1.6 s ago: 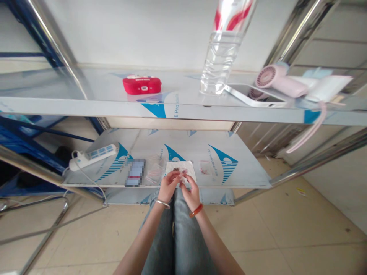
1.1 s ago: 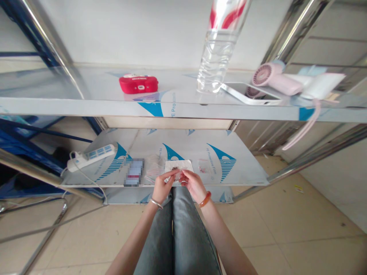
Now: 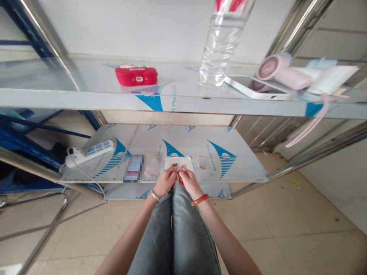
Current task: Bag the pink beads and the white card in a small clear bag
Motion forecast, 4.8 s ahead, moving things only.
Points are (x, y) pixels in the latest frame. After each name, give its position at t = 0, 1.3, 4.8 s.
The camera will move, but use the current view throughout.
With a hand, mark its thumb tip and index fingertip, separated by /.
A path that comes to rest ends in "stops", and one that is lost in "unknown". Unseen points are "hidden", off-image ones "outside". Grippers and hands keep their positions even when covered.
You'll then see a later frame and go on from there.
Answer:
small clear plastic bag: (179, 176) (179, 175) (186, 193)
left hand: (178, 171)/(178, 178) (175, 178)/(181, 168) (186, 153)/(185, 155)
right hand: (178, 171)/(179, 177) (183, 171)/(180, 174) (180, 192)/(191, 182)

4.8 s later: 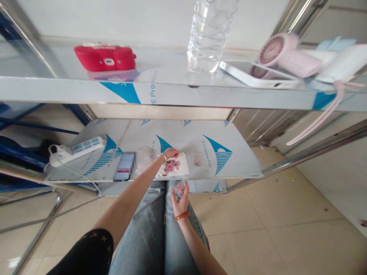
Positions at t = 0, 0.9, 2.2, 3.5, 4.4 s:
small clear plastic bag: (179, 191) (161, 191) (169, 188) (167, 172) (165, 169)
left hand: (179, 150)/(179, 152) (158, 179)/(160, 179) (166, 187)/(164, 191) (161, 180)/(162, 184) (165, 180)/(166, 183)
right hand: (173, 190)/(185, 180) (163, 194)/(161, 198) (173, 176)/(172, 175) (171, 182)/(171, 185) (168, 181)/(167, 183)

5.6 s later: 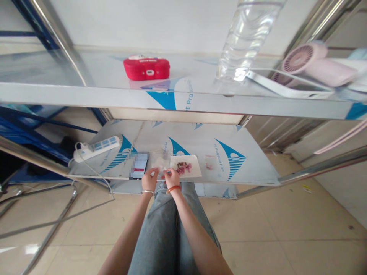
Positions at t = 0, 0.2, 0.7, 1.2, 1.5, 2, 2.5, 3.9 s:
small clear plastic bag: (210, 163) (210, 163) (210, 163) (192, 181) (188, 182) (186, 187) (187, 191) (184, 186)
bunch of pink beads: (209, 166) (209, 166) (209, 167) (203, 175) (199, 181) (188, 194) (190, 195) hidden
left hand: (159, 171)/(158, 169) (157, 172)/(154, 167) (169, 179)/(170, 174) (192, 178)/(192, 175) (187, 179)/(191, 177) (181, 183)/(186, 176) (186, 188)/(183, 190) (181, 186)/(186, 185)

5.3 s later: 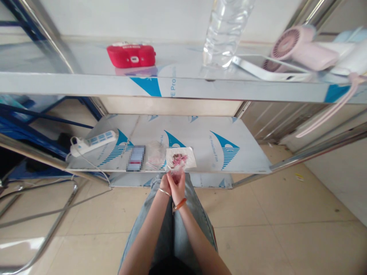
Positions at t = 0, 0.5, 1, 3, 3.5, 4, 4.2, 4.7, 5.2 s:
small clear plastic bag: (177, 175) (186, 177) (196, 180) (193, 184) (192, 182) (184, 180) (178, 177) (179, 194) (175, 211)

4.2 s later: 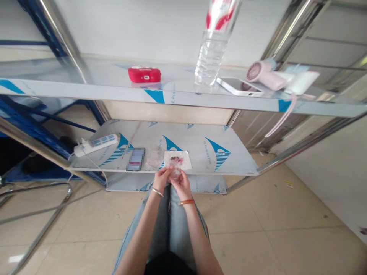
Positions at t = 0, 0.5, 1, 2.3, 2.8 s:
small clear plastic bag: (175, 173) (176, 182) (172, 192) (179, 165) (176, 167)
left hand: (174, 168)/(174, 168) (170, 176)/(171, 174) (164, 174)/(164, 175) (175, 184)/(173, 182) (171, 183)/(170, 184)
right hand: (171, 177)/(177, 169) (178, 191)/(177, 189) (179, 198)/(179, 197) (189, 180)/(188, 176) (187, 180)/(185, 178)

